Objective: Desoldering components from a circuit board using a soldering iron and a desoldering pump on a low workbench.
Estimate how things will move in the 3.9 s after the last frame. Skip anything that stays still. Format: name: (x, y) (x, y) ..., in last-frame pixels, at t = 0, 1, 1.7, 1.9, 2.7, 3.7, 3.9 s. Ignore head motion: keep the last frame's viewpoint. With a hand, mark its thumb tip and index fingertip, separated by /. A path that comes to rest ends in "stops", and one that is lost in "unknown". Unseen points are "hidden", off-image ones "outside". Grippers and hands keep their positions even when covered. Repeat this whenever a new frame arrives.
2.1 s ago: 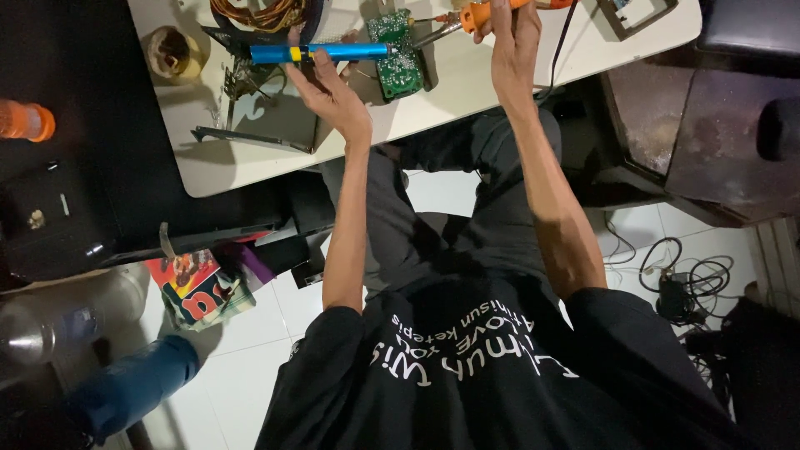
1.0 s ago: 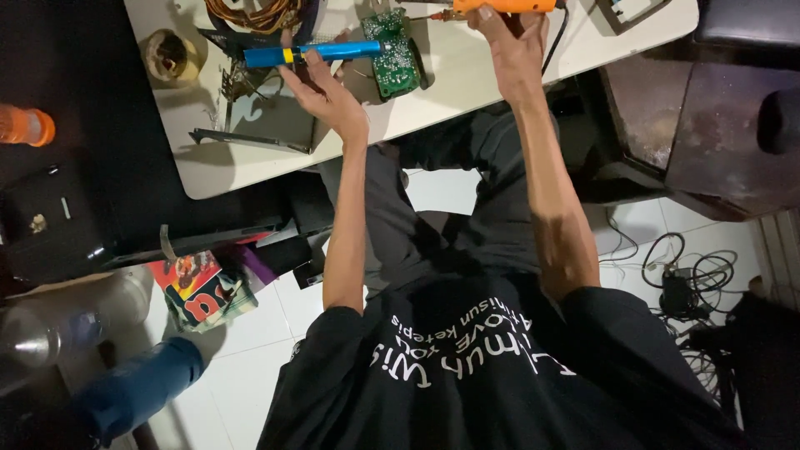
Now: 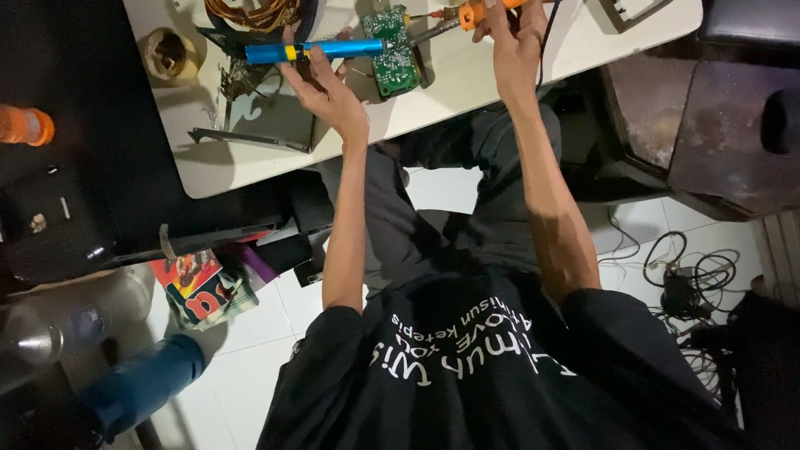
blue desoldering pump: (315, 50) (317, 51) (317, 49) (319, 47) (330, 34) stops
left hand: (319, 52)/(286, 29) (320, 52)/(287, 29) (318, 55)/(294, 36) (322, 54)/(292, 31) (345, 41)/(309, 11) (346, 39)/(331, 19) (346, 38)/(333, 19)
right hand: (492, 8)/outside (490, 8)/outside (478, 5)/(488, 22) (479, 6)/(478, 5) (477, 9)/(485, 22) (479, 11)/(477, 11) (478, 10)/(477, 10)

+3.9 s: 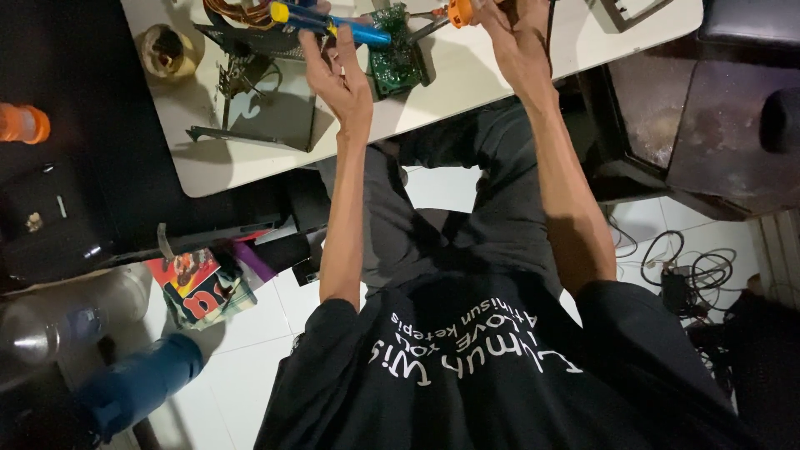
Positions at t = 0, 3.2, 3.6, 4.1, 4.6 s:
blue desoldering pump: (331, 25) hidden hidden (331, 106) (331, 106)
green circuit board: (394, 51) (397, 52) (410, 58) (415, 67) (404, 68)
left hand: (345, 34)/(331, 15) (423, 90)/(378, 4) (444, 99)/(367, 7) (444, 105)/(376, 19) (423, 112)/(401, 55)

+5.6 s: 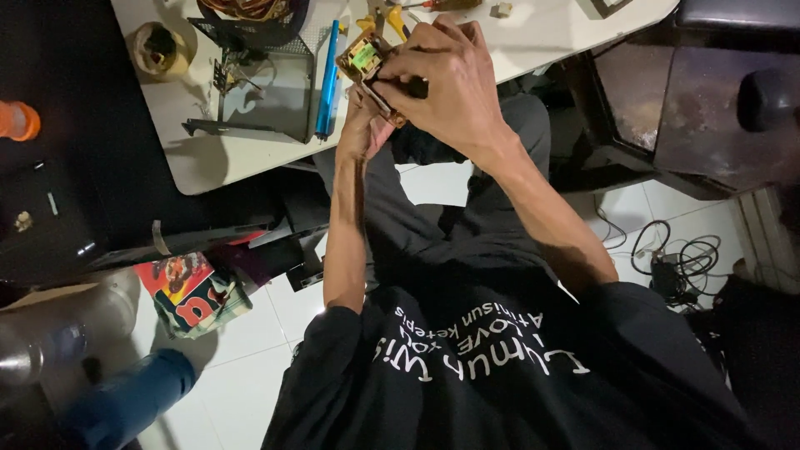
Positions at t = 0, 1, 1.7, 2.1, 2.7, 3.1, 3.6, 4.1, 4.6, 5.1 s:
green circuit board: (375, 75) (384, 74) (389, 72) (392, 69) (391, 77) (394, 54) (402, 53) (396, 70) (394, 74) (420, 31)
left hand: (369, 99)/(379, 78) (389, 105)/(395, 76) (397, 100)/(399, 77) (372, 79)/(389, 81) (379, 51)/(409, 70) (323, 23)/(369, 52) (397, 81)/(398, 91) (391, 98)/(395, 86) (395, 96)/(390, 104) (412, 64)/(413, 54)
right hand: (383, 83)/(387, 76) (398, 87)/(399, 75) (404, 83)/(407, 70) (422, 59)/(425, 44) (438, 58)/(430, 49) (445, 51)/(446, 46) (453, 60)/(455, 49) (441, 85)/(442, 79) (439, 85)/(446, 81) (444, 74)/(446, 70)

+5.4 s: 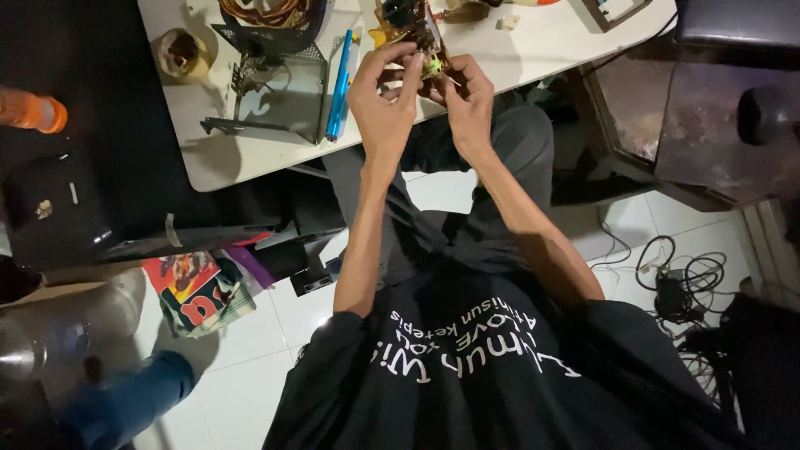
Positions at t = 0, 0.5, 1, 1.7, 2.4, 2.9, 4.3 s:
green circuit board: (418, 37) (420, 29) (420, 31) (399, 68) stops
left hand: (423, 63)/(415, 48) (414, 55)/(419, 43) (421, 59)/(417, 55) (397, 101)/(394, 97) (389, 103)/(381, 107) (389, 96)/(388, 101) (380, 95)/(385, 85)
right hand: (441, 80)/(441, 70) (439, 66)/(437, 59) (447, 64)/(448, 57) (448, 88)/(446, 78) (411, 115)/(445, 85) stops

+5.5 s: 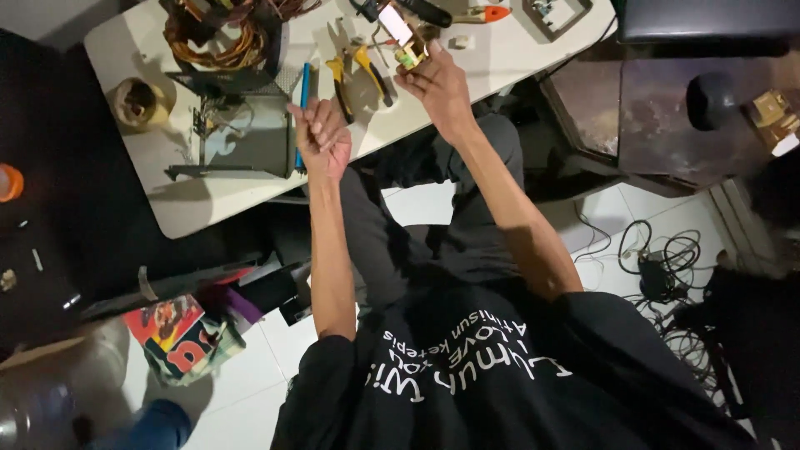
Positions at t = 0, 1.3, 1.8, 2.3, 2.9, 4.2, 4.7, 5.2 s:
green circuit board: (395, 31) (399, 49) (408, 46) (399, 40) (383, 59) (360, 72) (354, 52) (380, 76)
left hand: (297, 110)/(309, 114) (308, 89)/(317, 85) (320, 91)/(331, 81) (311, 95)/(320, 107) (355, 97)/(362, 100) unknown
right hand: (437, 46)/(407, 54) (433, 51)/(396, 53) (440, 46)/(400, 46) (444, 45)/(401, 42) (425, 70)/(409, 68) (386, 89)/(387, 73) (382, 70)/(383, 54) (415, 84)/(397, 82)

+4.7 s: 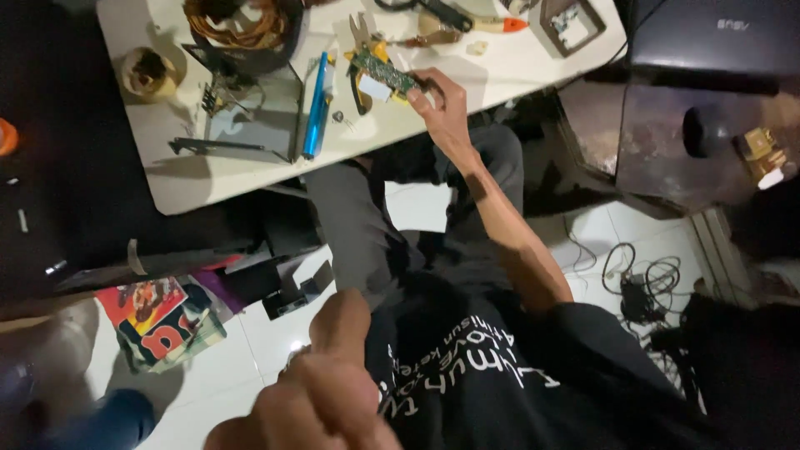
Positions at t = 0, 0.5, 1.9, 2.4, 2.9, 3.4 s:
green circuit board: (385, 76) (406, 100) (396, 92) (385, 99) (383, 105) (383, 108)
right hand: (410, 95)/(411, 81) (439, 110)/(420, 108) (409, 126)/(425, 88) (398, 133)/(415, 94) (395, 134)/(407, 103) (397, 139)/(408, 108)

